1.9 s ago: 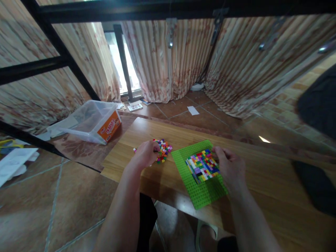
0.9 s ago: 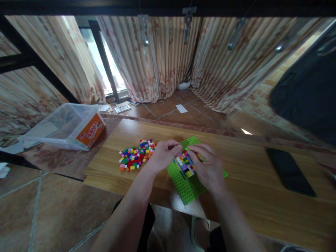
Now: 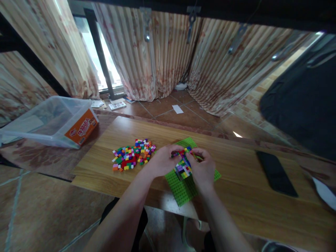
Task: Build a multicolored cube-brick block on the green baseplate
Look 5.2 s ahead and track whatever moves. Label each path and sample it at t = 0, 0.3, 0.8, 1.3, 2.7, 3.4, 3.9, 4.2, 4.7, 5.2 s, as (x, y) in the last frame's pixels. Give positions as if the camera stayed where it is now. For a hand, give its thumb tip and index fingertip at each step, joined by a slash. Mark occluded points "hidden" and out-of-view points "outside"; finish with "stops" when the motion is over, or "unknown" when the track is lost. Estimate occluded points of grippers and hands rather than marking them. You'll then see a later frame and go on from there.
small green cube brick: hidden hidden hidden hidden hidden hidden hidden (199, 151) (192, 152) (191, 152)
left hand: (181, 157)/(188, 152) (180, 157)/(191, 152) (183, 156)/(191, 153) (178, 155)/(184, 142) (141, 130)/(140, 125) (138, 130)/(137, 127) (145, 131)/(144, 128) (150, 131)/(148, 129) (155, 133)/(153, 130) (159, 136)/(158, 133)
right hand: (188, 152)/(191, 151) (187, 151)/(190, 149) (186, 151)/(189, 149) (202, 147)/(200, 147) (151, 165)/(146, 164) (148, 166)/(144, 165) (162, 156)/(158, 155) (200, 151)/(196, 148) (193, 154)/(192, 150) (192, 153)/(193, 148)

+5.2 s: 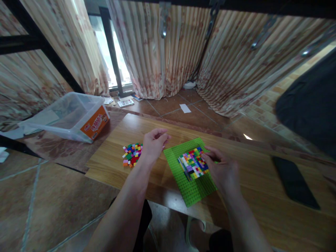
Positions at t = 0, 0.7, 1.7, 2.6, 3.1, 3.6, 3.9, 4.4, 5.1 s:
left hand: (170, 134)/(168, 132) (170, 135)/(169, 132) (152, 128)/(151, 125) (156, 129)/(154, 126) (162, 128)/(159, 127) (165, 128)/(162, 128) stops
right hand: (203, 153)/(203, 148) (223, 148)/(222, 145) (160, 157)/(155, 155) (162, 161)/(156, 163) (207, 156)/(202, 152) (204, 157)/(200, 155) (203, 155)/(201, 154) (201, 154)/(202, 152) (204, 153)/(207, 148)

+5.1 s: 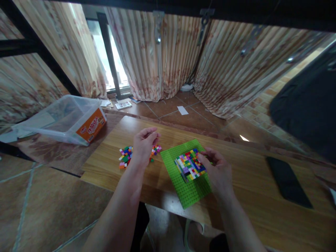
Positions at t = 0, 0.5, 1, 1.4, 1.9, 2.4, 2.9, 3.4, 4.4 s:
small orange-red cube brick: hidden hidden hidden hidden (151, 160) (156, 156) (200, 154) (196, 157) hidden
left hand: (161, 131)/(158, 130) (156, 131)/(154, 129) (154, 131)/(152, 130) (151, 131)/(150, 129) (152, 132)/(151, 130) (154, 131)/(152, 130) (168, 140)/(168, 138) (170, 141)/(170, 139) (179, 151)/(182, 152)
right hand: (200, 154)/(203, 150) (194, 158)/(191, 155) (156, 164)/(152, 160) (152, 161)/(149, 161) (152, 160)/(149, 163) (160, 158)/(154, 158) (201, 157)/(198, 154) (199, 159)/(197, 153) (196, 155)/(197, 153)

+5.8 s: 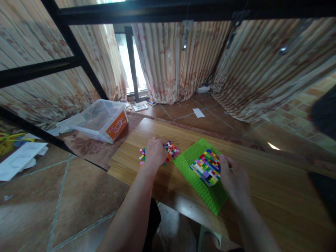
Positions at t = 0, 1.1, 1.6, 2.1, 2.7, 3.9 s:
small blue cube brick: hidden hidden (200, 151) (212, 156) (225, 156) hidden
left hand: (162, 148)/(167, 146) (167, 148)/(169, 149) (195, 152)/(198, 153) (213, 161)/(212, 158) (199, 152)/(201, 149) (198, 154)/(203, 155)
right hand: (221, 156)/(215, 160) (217, 158)/(214, 159) (218, 158)/(212, 154) (216, 161)/(210, 158) (226, 158)/(222, 157) (216, 157)/(212, 157)

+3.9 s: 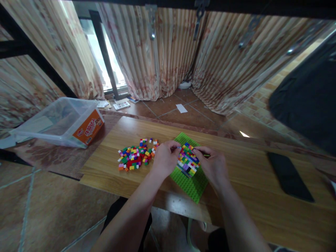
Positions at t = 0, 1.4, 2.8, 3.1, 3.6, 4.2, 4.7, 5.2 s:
small white cube brick: hidden hidden hidden hidden hidden (177, 143) (193, 148) (197, 148)
left hand: (178, 149)/(183, 150) (179, 149)/(186, 144) (162, 142)/(167, 137) (149, 143)/(155, 137) (153, 145)/(158, 144) (176, 142)/(175, 138) (193, 149)/(191, 146) (191, 149)/(189, 147)
right hand: (194, 150)/(192, 150) (196, 148)/(192, 151) (200, 144)/(195, 147) (203, 145)/(198, 147) (202, 147)/(197, 149) (194, 150)/(192, 147) (195, 150)/(191, 149) (199, 150)/(195, 150)

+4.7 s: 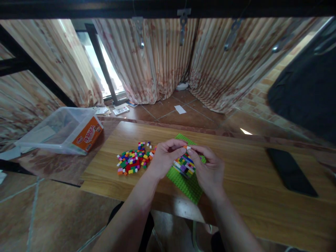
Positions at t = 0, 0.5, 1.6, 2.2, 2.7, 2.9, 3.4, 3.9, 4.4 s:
small orange cube brick: hidden (184, 147) hidden hidden (180, 146) (183, 148) (185, 149) (190, 151) hidden
left hand: (188, 150)/(187, 147) (186, 150)/(185, 148) (178, 149)/(179, 150) (178, 150)/(179, 151) (181, 148)/(182, 147) (184, 151)/(186, 148) (186, 153)/(187, 150) (179, 146)/(180, 147) (178, 153)/(183, 154)

